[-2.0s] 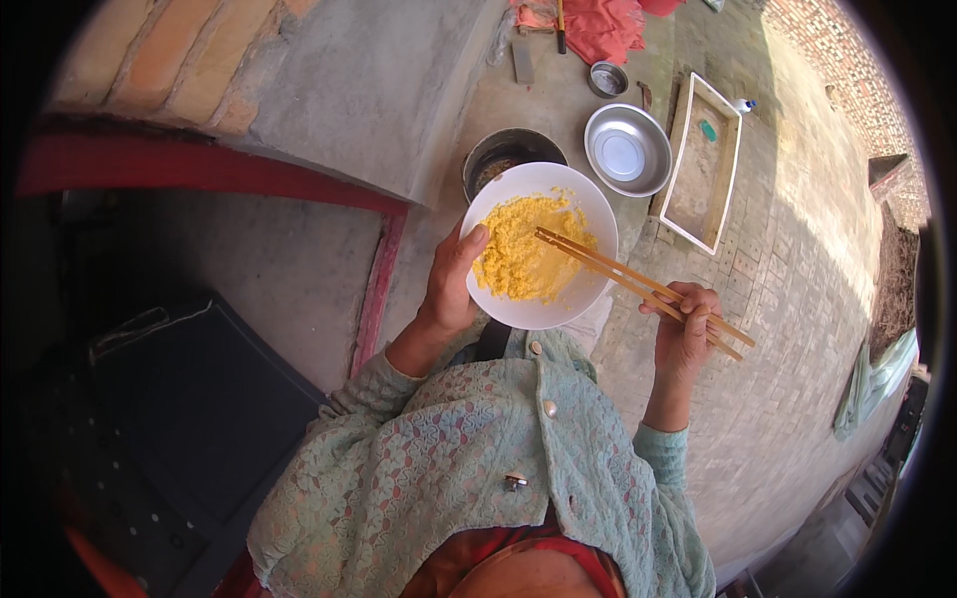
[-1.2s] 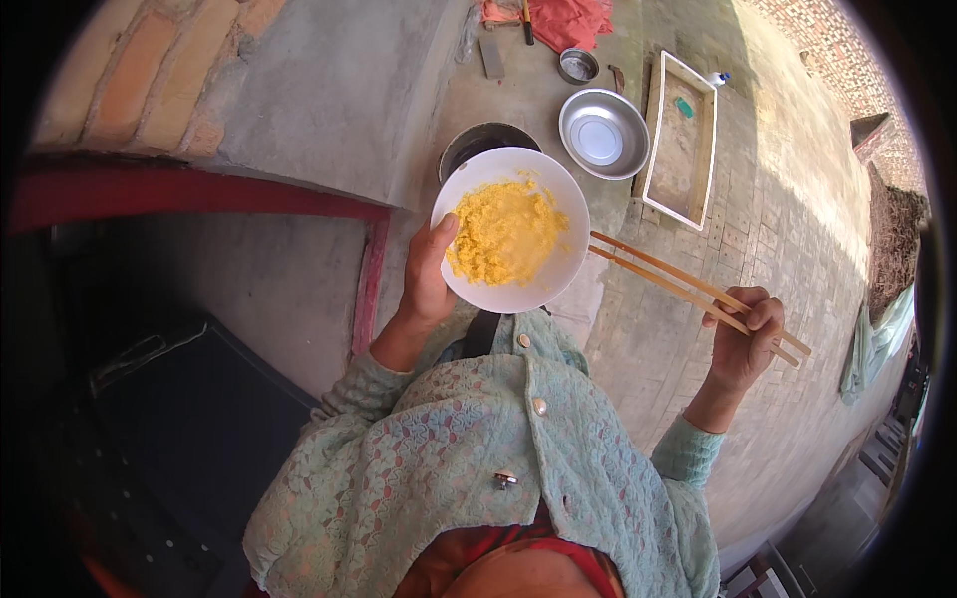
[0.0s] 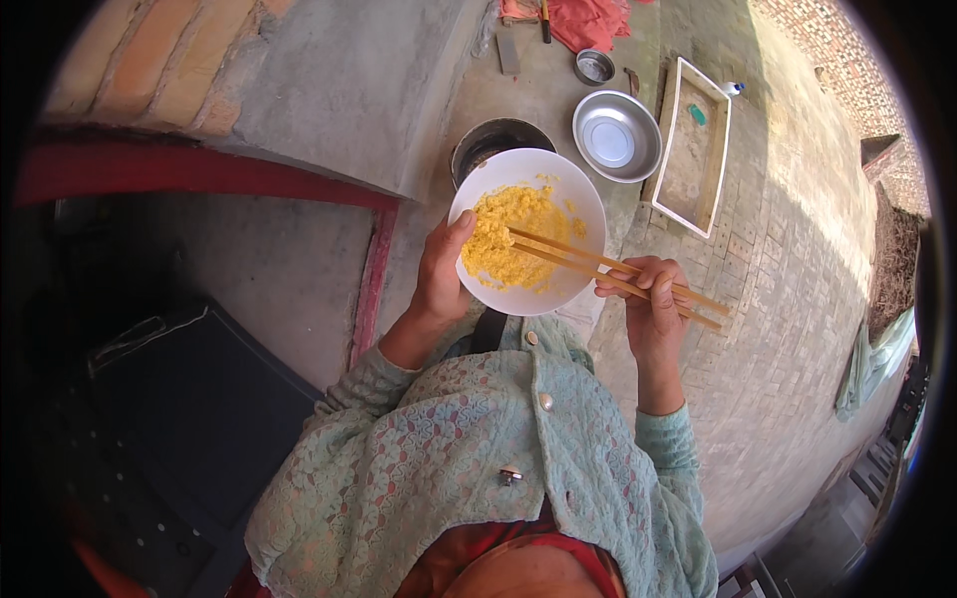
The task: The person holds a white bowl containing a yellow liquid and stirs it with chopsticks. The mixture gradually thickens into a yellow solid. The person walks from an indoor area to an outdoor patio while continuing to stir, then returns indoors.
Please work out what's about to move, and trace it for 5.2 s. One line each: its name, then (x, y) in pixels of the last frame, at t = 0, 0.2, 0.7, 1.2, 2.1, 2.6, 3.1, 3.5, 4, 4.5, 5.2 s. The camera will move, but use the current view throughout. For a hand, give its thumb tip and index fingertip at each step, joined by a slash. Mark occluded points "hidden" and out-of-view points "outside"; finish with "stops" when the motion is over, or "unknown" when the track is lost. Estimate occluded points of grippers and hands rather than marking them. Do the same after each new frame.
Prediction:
pair of wooden chopsticks: (619, 275) (649, 266) (642, 265) (629, 271) (624, 282) (644, 263) (649, 260) (627, 254) (626, 243) (656, 273) (651, 278)
right hand: (674, 276)/(644, 280) (687, 281)/(660, 278) (685, 295)/(656, 287) (663, 297)/(638, 286) (685, 293)/(657, 289) (704, 277)/(671, 272) (716, 270)/(682, 271) (697, 254)/(671, 260) (696, 250)/(672, 251) (716, 283)/(695, 275) (705, 290)/(687, 280)

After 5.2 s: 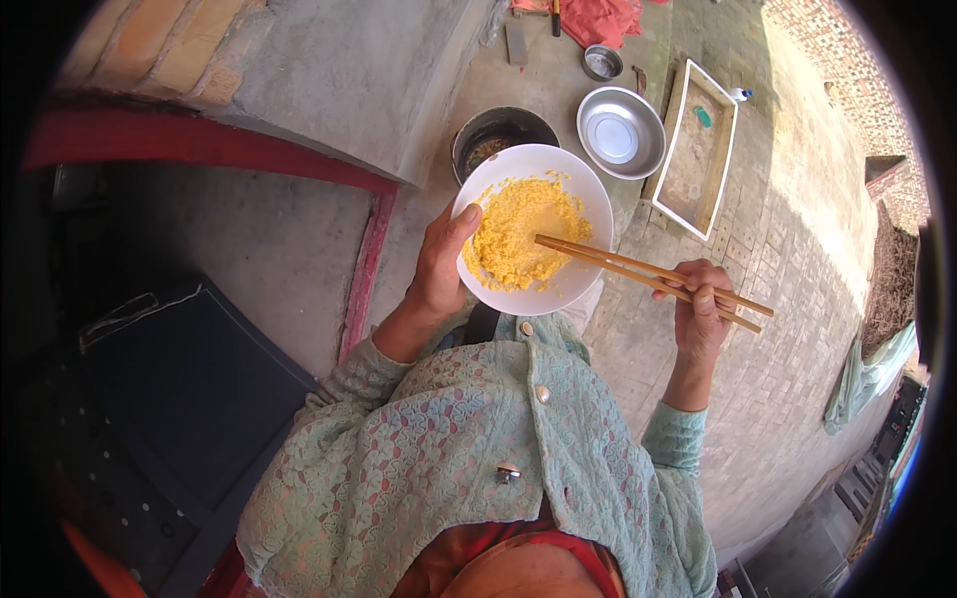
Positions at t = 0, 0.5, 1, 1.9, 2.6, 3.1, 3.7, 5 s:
white bowl with yellow mixture: (532, 229) (524, 227) (534, 230) (529, 231) (513, 229) (458, 227) (373, 236) (287, 384)
pair of wooden chopsticks: (653, 277) (734, 291) (692, 282) (642, 292) (637, 246) (578, 230) (491, 211) (324, 259)
left hand: (467, 207)/(499, 189) (458, 207)/(494, 192) (470, 206)/(503, 192) (462, 207)/(497, 196) (438, 214)/(479, 198) (392, 228)/(424, 206) (324, 248)/(347, 226) (270, 420)/(274, 393)
right hand: (708, 293)/(690, 281) (760, 303)/(746, 300) (740, 313)/(716, 300) (677, 297)/(652, 291) (701, 244)/(680, 242) (643, 206)/(623, 217) (545, 183)/(527, 191) (316, 260)/(336, 257)

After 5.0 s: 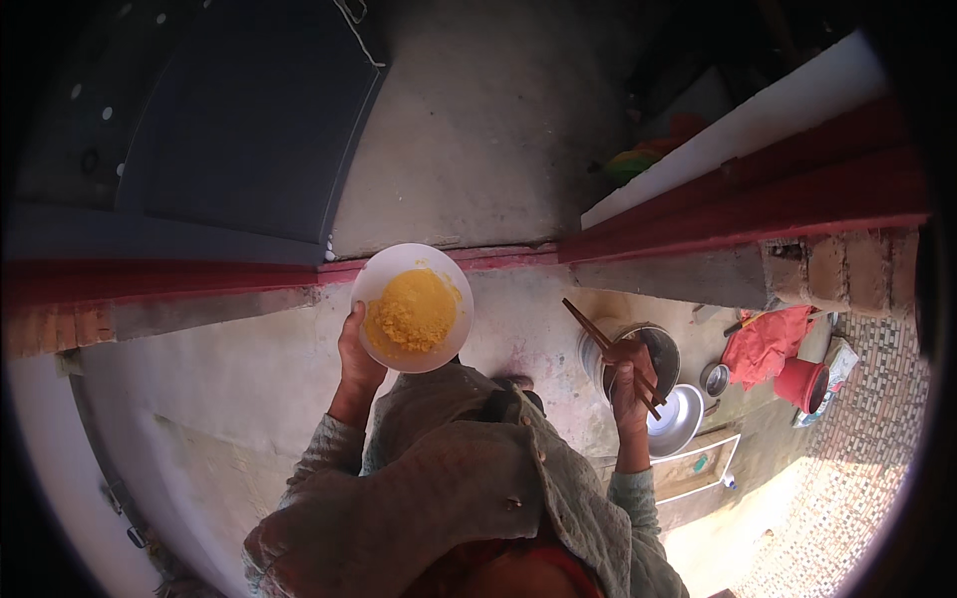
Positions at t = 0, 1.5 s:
white bowl with yellow mixture: (413, 308) outside
pair of wooden chopsticks: (613, 356) outside
left hand: (356, 302)/(383, 285) outside
right hand: (622, 360)/(611, 359) outside

